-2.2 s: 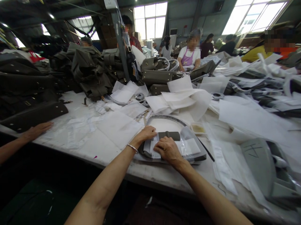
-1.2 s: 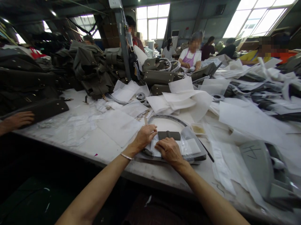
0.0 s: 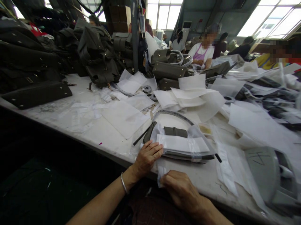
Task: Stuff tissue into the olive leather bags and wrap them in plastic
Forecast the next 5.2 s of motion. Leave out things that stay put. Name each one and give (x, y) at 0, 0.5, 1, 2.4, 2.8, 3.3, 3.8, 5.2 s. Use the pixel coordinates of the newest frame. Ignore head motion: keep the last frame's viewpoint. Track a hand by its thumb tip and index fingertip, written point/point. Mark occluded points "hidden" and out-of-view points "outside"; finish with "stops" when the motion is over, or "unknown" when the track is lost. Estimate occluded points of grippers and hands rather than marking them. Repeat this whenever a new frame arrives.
translucent wrapping strip: (161, 170) (161, 142) (161, 140) (164, 139) (165, 139) (162, 138) stops
left hand: (158, 154)/(165, 151) (158, 154)/(163, 154) (159, 146)/(161, 149) (168, 154)/(171, 146) (167, 154)/(171, 146) (166, 153)/(171, 147) (165, 154)/(169, 147) (164, 155)/(169, 147)
right hand: (167, 182)/(165, 191) (163, 141)/(164, 144) (162, 137)/(162, 140) outside/(300, 197) outside outside (224, 162)/(225, 161) (162, 126)/(163, 128)

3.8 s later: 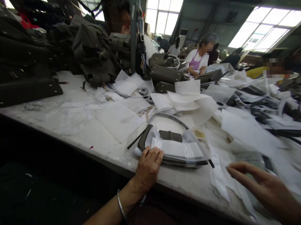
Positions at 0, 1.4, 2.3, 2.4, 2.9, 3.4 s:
translucent wrapping strip: (157, 143) (152, 141) (158, 142) (159, 143) (159, 145) (161, 149)
left hand: (159, 159)/(164, 152) (159, 160)/(163, 151) (156, 124)/(153, 125) (157, 126)/(153, 123) (156, 124)/(154, 120) (154, 131)/(155, 124)
right hand: (217, 168)/(218, 166) (158, 130)/(158, 131) (157, 132)/(157, 128) (157, 132)/(157, 129) (158, 133)/(158, 131) (157, 132)/(157, 128)

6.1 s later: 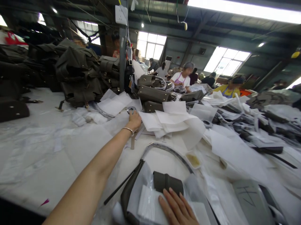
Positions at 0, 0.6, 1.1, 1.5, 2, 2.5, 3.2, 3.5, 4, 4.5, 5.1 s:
olive leather handbag with white wrapping: (165, 197) outside outside stops
coiled strap in plastic: (132, 111) (158, 177) (156, 179) (157, 176) (155, 174) (157, 171) (157, 169) (157, 170) (157, 170) (157, 171) (156, 176)
small cardboard strip: (133, 143) (133, 143) (133, 143) (133, 143) (133, 143) (133, 143) (133, 143) (133, 143) (133, 143) (133, 143) (141, 144)
left hand: (139, 121)/(140, 118) (162, 176)/(158, 163) (152, 167)/(158, 158) (154, 168)/(158, 160) (150, 164)/(152, 162) (153, 164)/(153, 162) (153, 162)/(153, 160) (153, 162)/(153, 160) (153, 163)/(153, 161) (152, 164)/(152, 161) (152, 165)/(153, 163)
right hand: (167, 216)/(158, 198) outside (164, 189)/(169, 189) (160, 167)/(156, 162) (156, 164)/(156, 162) (172, 158)/(171, 152) (204, 163)/(202, 161) (227, 191)/(228, 193) (240, 215)/(238, 216) (163, 155)/(162, 158) (133, 144)/(133, 146)

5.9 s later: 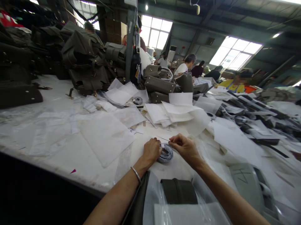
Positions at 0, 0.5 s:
small cardboard strip: (163, 139) (156, 134)
right hand: (169, 141)/(173, 143) (161, 129)/(169, 131)

